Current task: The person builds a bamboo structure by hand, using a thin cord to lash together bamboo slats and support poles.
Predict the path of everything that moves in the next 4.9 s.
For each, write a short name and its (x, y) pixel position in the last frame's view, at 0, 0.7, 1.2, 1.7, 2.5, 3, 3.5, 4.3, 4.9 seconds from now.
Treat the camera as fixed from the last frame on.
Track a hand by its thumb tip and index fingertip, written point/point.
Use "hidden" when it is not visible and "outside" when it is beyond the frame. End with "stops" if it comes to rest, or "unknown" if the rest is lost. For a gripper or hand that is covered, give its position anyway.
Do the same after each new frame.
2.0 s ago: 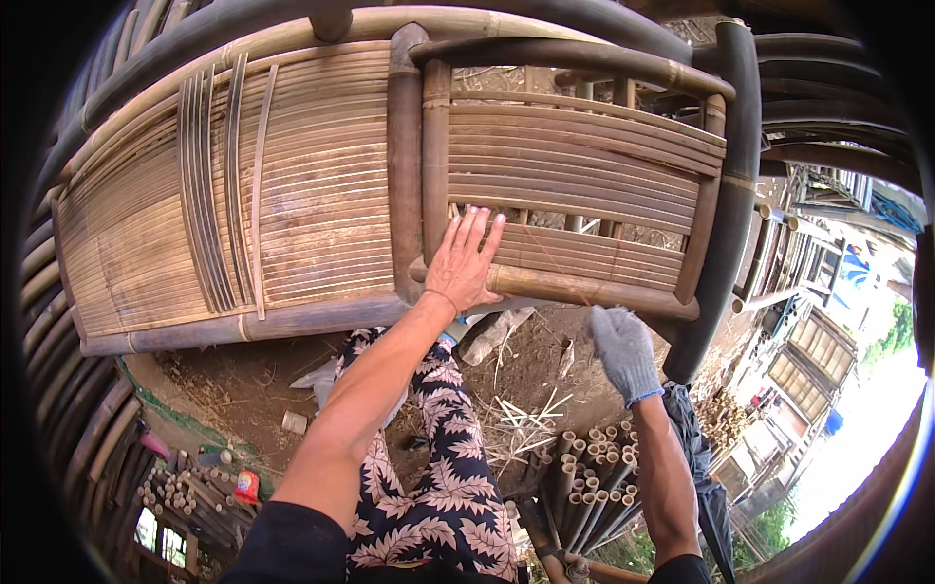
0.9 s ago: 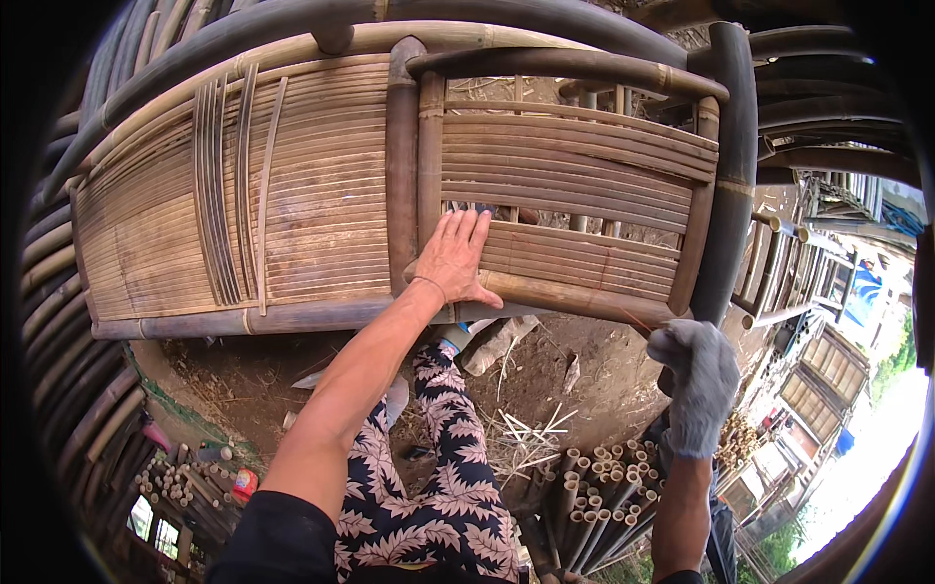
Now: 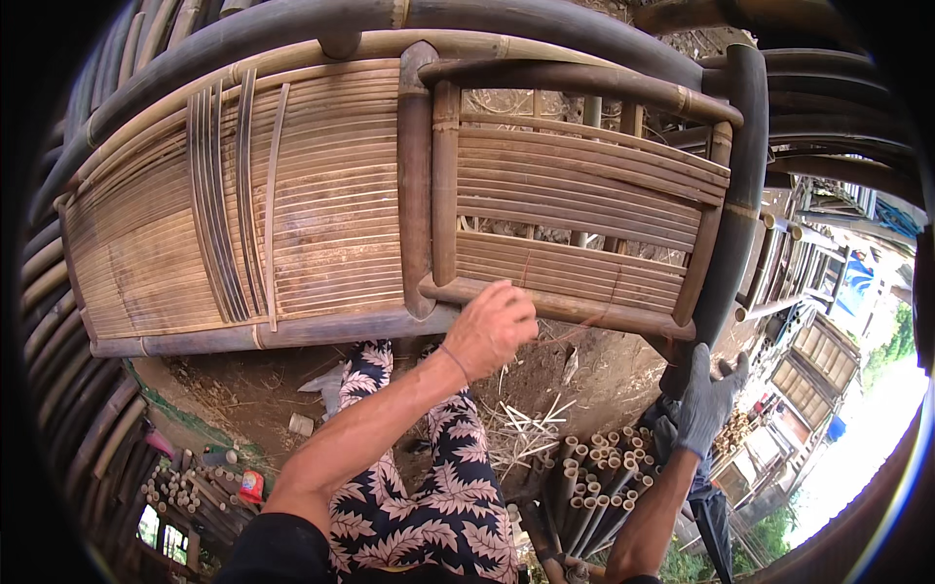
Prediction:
thin reddish-brown cord: (599, 317) (572, 251) (530, 244) (549, 288) (546, 310) (533, 282) (535, 317) (543, 265) (543, 265)
thin reddish-brown cord: (617, 280) (617, 280) (617, 280) (617, 280) (617, 280) (617, 280) (617, 280) (688, 361) (607, 257)
left hand: (526, 332)/(529, 335) (493, 238)/(500, 228) (526, 234)/(516, 244) (537, 275)/(538, 285) (574, 426)/(578, 406) (505, 314)/(509, 238) (524, 296)/(527, 250) (667, 332)/(675, 305) (604, 262)/(603, 247)
right hand: (699, 350)/(737, 351) (648, 259)/(648, 264) (528, 253)/(533, 254) (549, 283)/(556, 265) (561, 292)/(551, 302) (535, 345)/(538, 329) (544, 399)/(545, 396) (734, 426)/(740, 418) (626, 250)/(630, 257)

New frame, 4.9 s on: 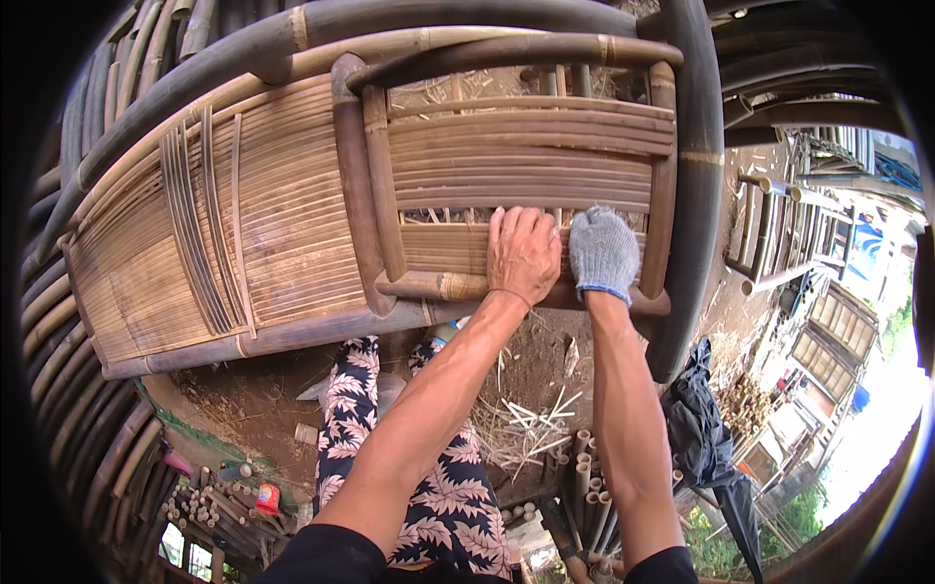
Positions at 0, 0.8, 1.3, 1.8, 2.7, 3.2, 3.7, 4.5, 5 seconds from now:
thin reddish-brown cord: (565, 234) (555, 238) (573, 262) (616, 255) (567, 225) (587, 270) (572, 275) (596, 289) (570, 229)
left hand: (550, 236)/(548, 221) (548, 228)/(553, 237) (568, 287)/(574, 272) (523, 233)/(530, 217) (547, 214)/(541, 219) (560, 236)/(561, 220) (619, 432)/(626, 401) (539, 311)/(543, 226) (534, 262)/(496, 196)
right hand: (579, 222)/(586, 229) (567, 259)/(580, 226) (581, 253)/(610, 226) (692, 275)/(689, 273) (586, 243)/(593, 226) (629, 337)/(629, 330) (610, 281)/(599, 292) (623, 366)/(627, 370) (617, 239)/(635, 203)

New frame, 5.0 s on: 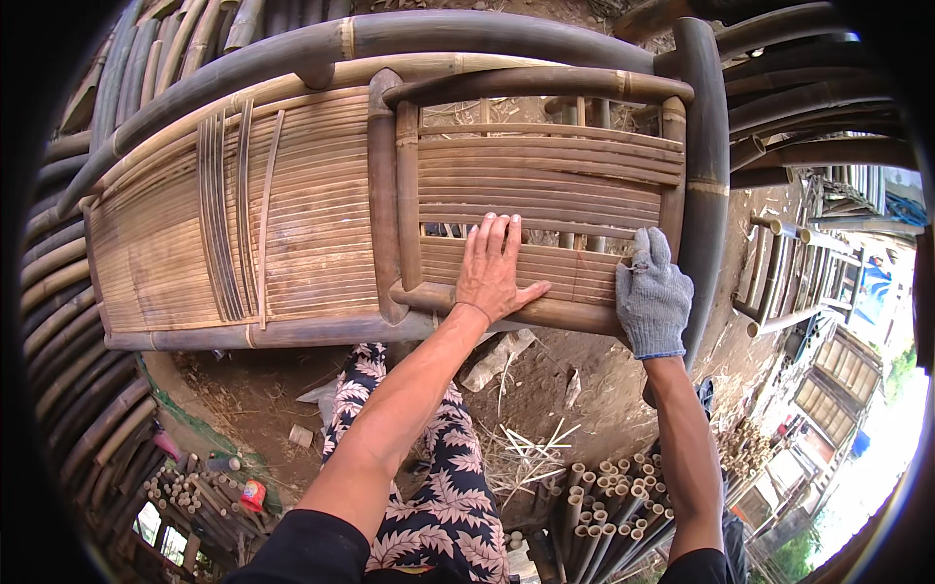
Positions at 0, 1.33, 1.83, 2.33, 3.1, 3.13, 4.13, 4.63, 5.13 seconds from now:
thin reddish-brown cord: (584, 257) (687, 325) (615, 335) (663, 300) (588, 306) (588, 306) (605, 307) (592, 318) (586, 314)
left hand: (547, 285)/(518, 218) (541, 297)/(517, 222) (483, 289)/(447, 223) (571, 247)/(576, 227) (575, 238)/(567, 249) (576, 238)/(569, 249) (645, 405)/(645, 395) outside (585, 309)/(593, 319)
right hand: (628, 268)/(647, 234) (806, 441)/(776, 429) (759, 437)/(735, 433) (806, 381)/(812, 368) (580, 271)/(582, 258) (581, 271)/(583, 258) (796, 438)/(773, 450) (648, 283)/(637, 287) (699, 412)/(712, 401)

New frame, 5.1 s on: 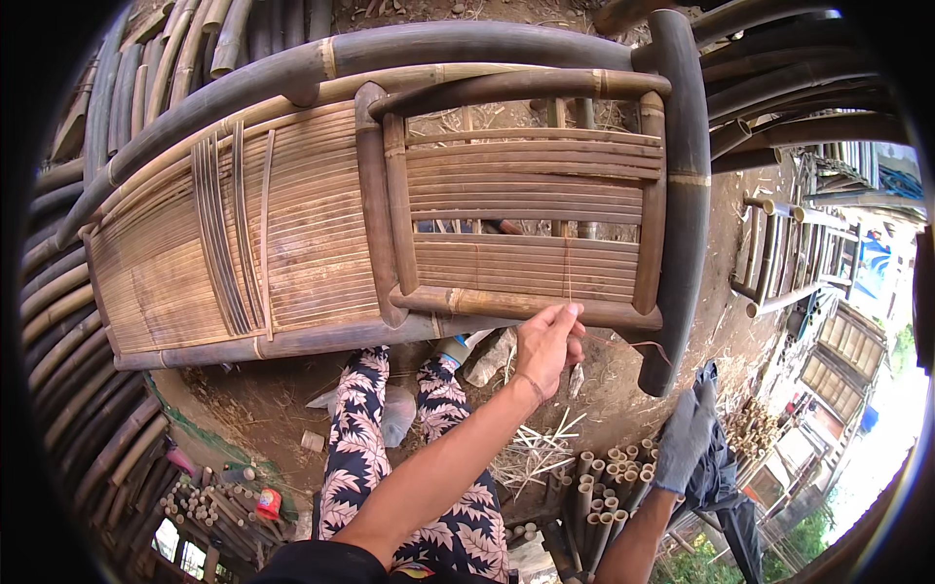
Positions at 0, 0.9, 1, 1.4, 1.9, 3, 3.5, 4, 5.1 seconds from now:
thin reddish-brown cord: (476, 258) (476, 258) (476, 258) (476, 258) (476, 258) (484, 291) (516, 249) (476, 229) (474, 250)
thin reddish-brown cord: (573, 304) (557, 283) (553, 282) (574, 317) (597, 270) (563, 259) stops
left hand: (570, 300)/(579, 309) (547, 310)/(553, 319) (543, 309)/(547, 318) (602, 358)/(598, 359) (560, 334)/(555, 240) (492, 314)/(482, 326) (459, 225)/(459, 214) (451, 236)/(448, 229) (470, 244)/(473, 260)
right hand: (692, 393)/(704, 381) (573, 302)/(571, 300) (602, 300)/(596, 304) (630, 293)/(612, 301) (805, 338)/(765, 334) (561, 414)/(563, 411) (643, 268)/(642, 257) (508, 222)/(517, 234) (480, 256)/(478, 242)

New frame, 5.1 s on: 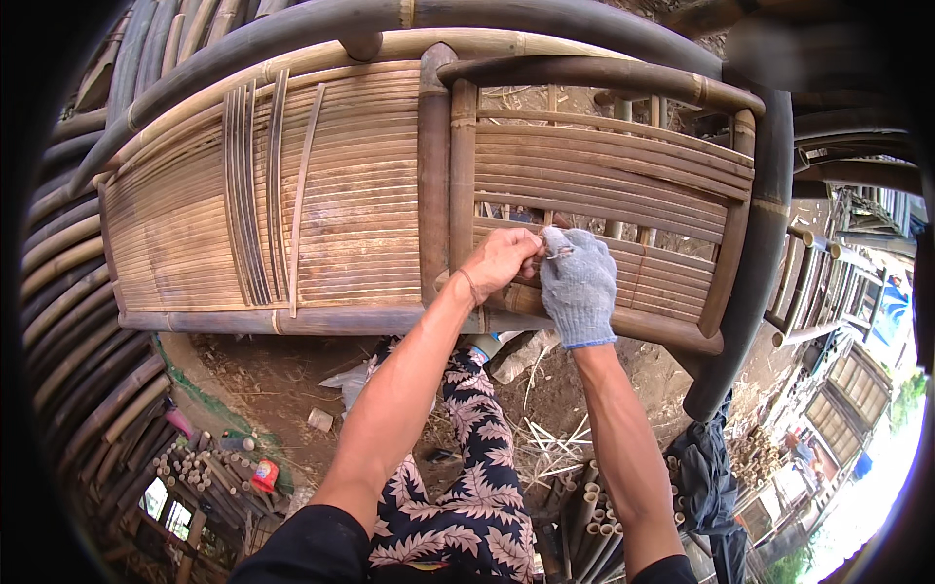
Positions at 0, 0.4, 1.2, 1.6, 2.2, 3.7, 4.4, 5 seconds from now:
thin reddish-brown cord: (542, 245) (547, 240) (563, 178) (552, 172) (574, 335) (595, 236) (604, 237) (596, 222)
left hand: (542, 239)/(541, 257) (540, 239)/(545, 257) (535, 226)/(551, 238) (537, 222)/(550, 234) (585, 263)/(592, 300) (538, 249)/(511, 191) (537, 230)/(528, 201) (536, 224)/(536, 217)
right hand: (553, 254)/(553, 238) (554, 256)/(554, 243) (543, 261)/(541, 251) (539, 255)/(544, 241) (631, 470)/(618, 468) (657, 247)/(665, 235) (716, 263)/(701, 252) (661, 211)/(667, 226)

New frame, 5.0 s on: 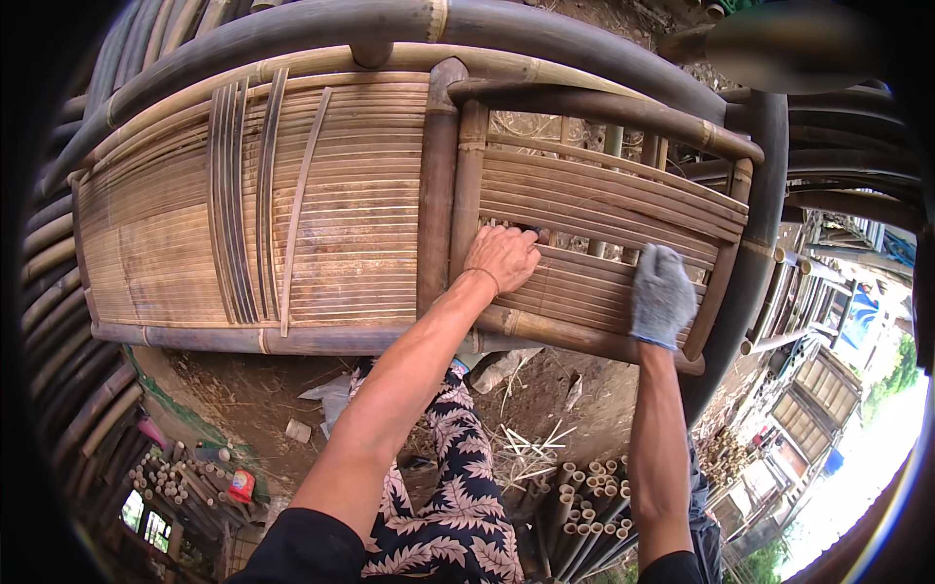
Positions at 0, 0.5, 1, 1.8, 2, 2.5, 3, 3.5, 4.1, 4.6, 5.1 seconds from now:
thin reddish-brown cord: (587, 248) (567, 248) (544, 249) (551, 249) (557, 282) (589, 366) (581, 254) (566, 301) (551, 271) stops
thin reddish-brown cord: (614, 289) (614, 289) (614, 289) (614, 289) (614, 289) (614, 289) (614, 289) (614, 289) (619, 316) (723, 316) (640, 260)
left hand: (529, 249)/(528, 240) (537, 246)/(536, 238) (536, 253)/(536, 249) (546, 258)/(538, 254) (560, 282)/(559, 285) (587, 365)/(575, 373) (535, 242)/(532, 236) (539, 249)/(533, 243) (621, 351)/(611, 345) (661, 276)/(653, 264) (623, 265)/(622, 258)
right hand: (654, 243)/(656, 257) (602, 246)/(604, 259) (547, 245)/(539, 252) (580, 282)/(590, 260) (553, 283)/(554, 262) (651, 418)/(630, 415) (703, 256)/(667, 265) (583, 380)/(592, 376) (625, 376)/(632, 365) (778, 359)/(784, 347) (662, 263)/(662, 274)

